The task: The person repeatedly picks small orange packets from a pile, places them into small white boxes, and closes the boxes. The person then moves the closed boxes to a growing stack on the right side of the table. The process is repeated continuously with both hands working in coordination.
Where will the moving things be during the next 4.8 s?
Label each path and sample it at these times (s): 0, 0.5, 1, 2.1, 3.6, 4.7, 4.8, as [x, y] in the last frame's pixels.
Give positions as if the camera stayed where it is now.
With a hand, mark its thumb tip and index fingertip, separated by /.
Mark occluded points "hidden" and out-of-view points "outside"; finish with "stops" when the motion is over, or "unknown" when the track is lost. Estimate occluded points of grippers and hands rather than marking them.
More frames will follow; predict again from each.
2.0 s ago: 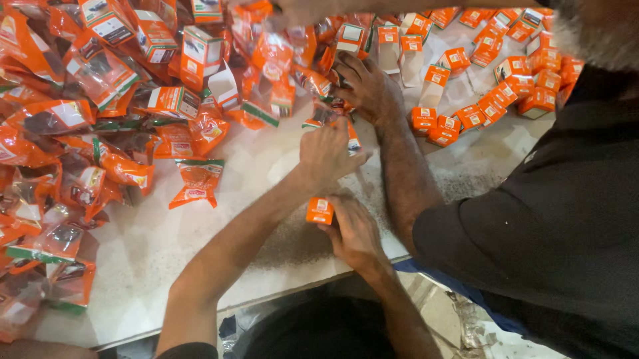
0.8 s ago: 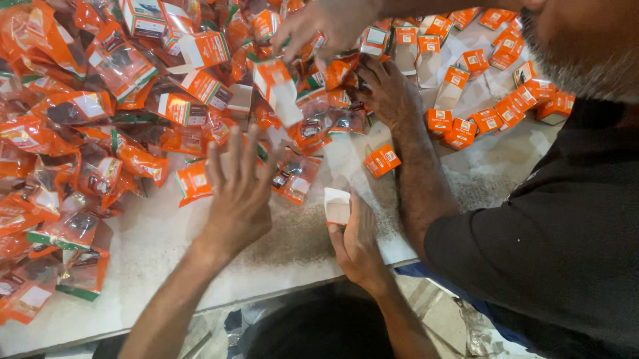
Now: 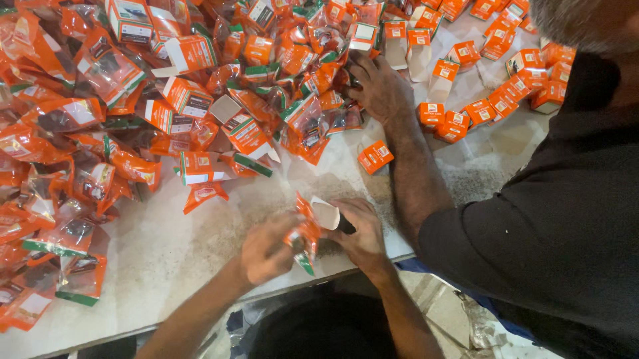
small orange box: [329, 214] [325, 217] [318, 212] [323, 214] [425, 161] stops
small orange box: [245, 133] [245, 133] [245, 133] [245, 133] [325, 205] [316, 197] [313, 197]
orange plastic packet: [305, 234] [319, 218] [313, 214] hidden hidden hidden hidden
orange plastic packet: [303, 147] [303, 147] [303, 147] [303, 147] [308, 166] [306, 192] [309, 194]
left hand: [297, 246]/[302, 219] [314, 234]/[321, 213] [317, 211]/[316, 206] [313, 230]/[321, 215] [294, 169]/[308, 149] [309, 196]/[304, 178] [308, 201]/[298, 170]
right hand: [320, 232]/[330, 202] [319, 239]/[329, 208] [322, 234]/[327, 209] [320, 230]/[339, 209] [324, 222]/[337, 192] [306, 221]/[317, 192] [308, 222]/[319, 190]

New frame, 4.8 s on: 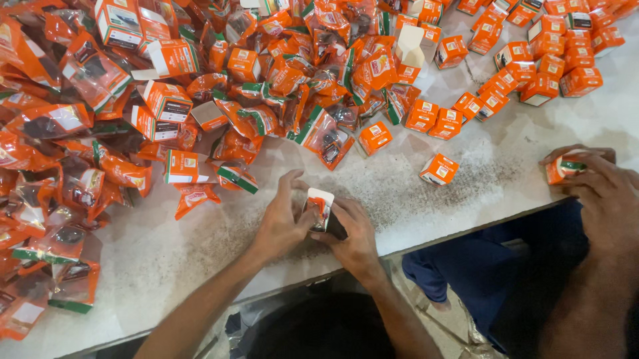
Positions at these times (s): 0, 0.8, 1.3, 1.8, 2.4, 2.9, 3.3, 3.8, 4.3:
small orange box: [319, 210] [316, 215] [318, 221] [325, 216] [443, 133] stops
small orange box: [187, 167] [187, 167] [187, 167] [187, 167] [212, 164] [312, 207] [316, 217] [319, 216] [309, 214]
orange plastic packet: [236, 177] [236, 177] [236, 177] [236, 177] [236, 177] [240, 163] [270, 218] [312, 219] [309, 216]
left hand: [313, 214]/[301, 181] [312, 208]/[317, 204] [313, 243]/[321, 218] [316, 242]/[324, 223] [216, 196]/[200, 171] [254, 164]/[229, 145] [277, 232]/[248, 225] [307, 237]/[306, 218] [307, 207]/[305, 206]
right hand: [314, 237]/[325, 201] [316, 230]/[319, 209] [327, 230]/[339, 213] [332, 228]/[341, 201] [299, 243]/[304, 204] [311, 222]/[326, 189] [315, 235]/[323, 203] stops

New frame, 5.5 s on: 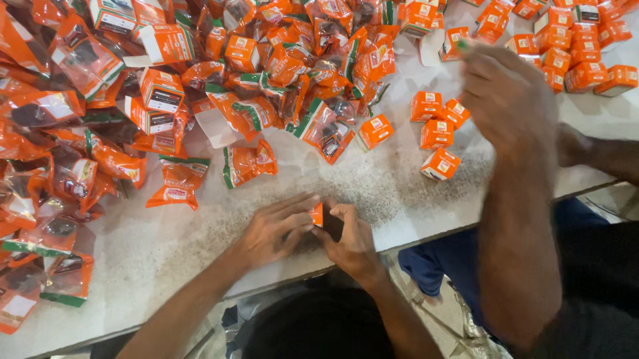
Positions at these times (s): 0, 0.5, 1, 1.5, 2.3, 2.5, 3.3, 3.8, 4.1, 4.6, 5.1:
small orange box: [321, 216] [327, 202] [418, 128] stops
small orange box: [218, 127] [218, 127] [218, 127] [198, 91] [317, 212] [324, 216] [310, 206] [310, 205] [308, 207] [314, 207] [312, 194]
orange plastic packet: [250, 163] [250, 163] [250, 163] [250, 163] [273, 181] [309, 229] [307, 207] [304, 207] hidden hidden hidden
left hand: [304, 228]/[309, 217] [291, 224]/[296, 207] [180, 133]/[175, 123] [186, 113]/[181, 95] [275, 195]/[274, 170] [305, 242]/[295, 237] [311, 208]/[303, 183] [292, 211]/[310, 199] [311, 203]/[312, 197] [302, 223]/[312, 208] [290, 229]/[294, 204]
right hand: [313, 230]/[334, 211] [328, 212]/[339, 179] [327, 208]/[353, 175] [316, 213]/[336, 179] [307, 231]/[322, 199] [313, 231]/[320, 202] [308, 228]/[324, 198] [317, 223]/[313, 198] [314, 219]/[314, 199] [319, 218]/[324, 202] [319, 209]/[311, 175]

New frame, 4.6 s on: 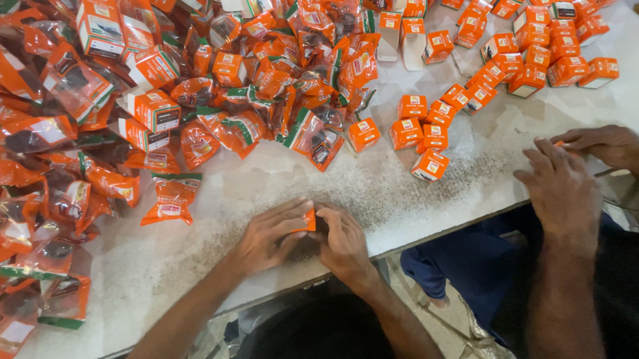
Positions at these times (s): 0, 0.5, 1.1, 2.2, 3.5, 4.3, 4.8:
small orange box: [309, 219] [306, 206] hidden hidden hidden hidden hidden
small orange box: hidden hidden hidden [343, 47] [299, 217] stops
orange plastic packet: [172, 198] [172, 198] [172, 198] [172, 198] [245, 228] [296, 221] [295, 217]
left hand: [299, 235]/[308, 220] [287, 242]/[290, 217] [303, 236]/[302, 213] [304, 179]/[302, 149] [264, 234]/[250, 224] [299, 234]/[301, 213] [298, 217]/[296, 206]
right hand: [316, 229]/[320, 213] [316, 220]/[305, 186] [409, 35]/outside [345, 8]/outside [303, 233]/[303, 196] [311, 236]/[310, 205] [301, 237]/[312, 203]

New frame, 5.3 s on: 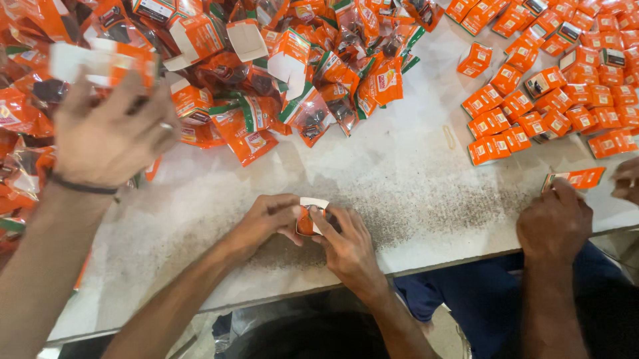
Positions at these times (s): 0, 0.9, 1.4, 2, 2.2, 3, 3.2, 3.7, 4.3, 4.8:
small orange box: [312, 217] [322, 224] [411, 161] [466, 126] stops
small orange box: [247, 41] [247, 41] [247, 41] [361, 205] [344, 208] [348, 207] [342, 210] [333, 210] [334, 211] [333, 217]
orange plastic packet: [309, 115] [309, 115] [309, 115] [309, 115] [317, 117] [341, 215] [336, 211] [331, 211] [332, 212] hidden
left hand: [298, 213]/[310, 213] [310, 240]/[315, 226] [268, 120]/[267, 83] [343, 215]/[349, 191] [302, 135]/[325, 112] [320, 229]/[330, 221] [320, 223]/[332, 205] [330, 207]/[330, 198] [320, 199]/[327, 202] [327, 236]/[336, 212]
right hand: [318, 239]/[311, 209] [320, 235]/[335, 210] [352, 207]/[396, 174] [335, 222]/[369, 186] [327, 225]/[348, 192] [337, 225]/[344, 199] [327, 228]/[342, 199] [325, 227]/[348, 200] [329, 229]/[335, 205] [334, 229]/[352, 209]

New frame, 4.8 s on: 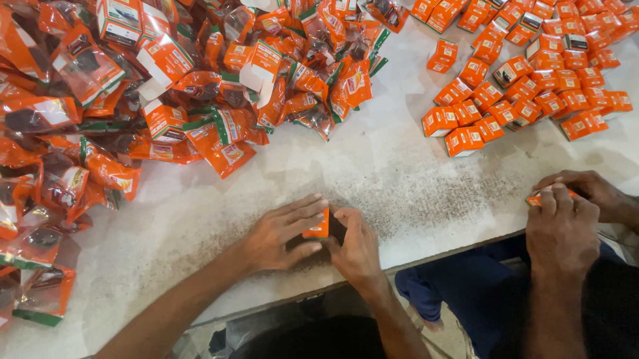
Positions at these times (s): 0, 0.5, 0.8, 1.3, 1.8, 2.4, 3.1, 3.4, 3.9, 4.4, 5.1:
small orange box: [318, 222] [326, 225] [377, 177] [437, 116] stops
small orange box: [261, 70] [261, 70] [261, 70] [330, 201] [315, 220] [317, 213] [310, 213] [309, 213] [310, 221] [320, 226] [419, 146]
orange plastic packet: [220, 147] [220, 147] [220, 147] [220, 147] [237, 162] [305, 223] [308, 218] [305, 220] hidden hidden hidden
left hand: [315, 243]/[321, 217] [312, 256]/[306, 239] [277, 143]/[294, 126] [323, 206]/[311, 194] [247, 187]/[235, 141] [297, 237]/[308, 216] [310, 209]/[304, 203] [293, 216]/[308, 210] [306, 239]/[316, 215] [308, 248]/[304, 236] [33, 178]/[141, 185]
right hand: [323, 235]/[338, 213] [319, 235]/[337, 212] [355, 198]/[393, 172] [315, 222]/[343, 184] [308, 237]/[321, 205] [310, 241]/[315, 212] [306, 237]/[323, 206] [309, 236]/[315, 211] [313, 235]/[326, 216] [314, 236]/[332, 215] [515, 195]/[510, 200]

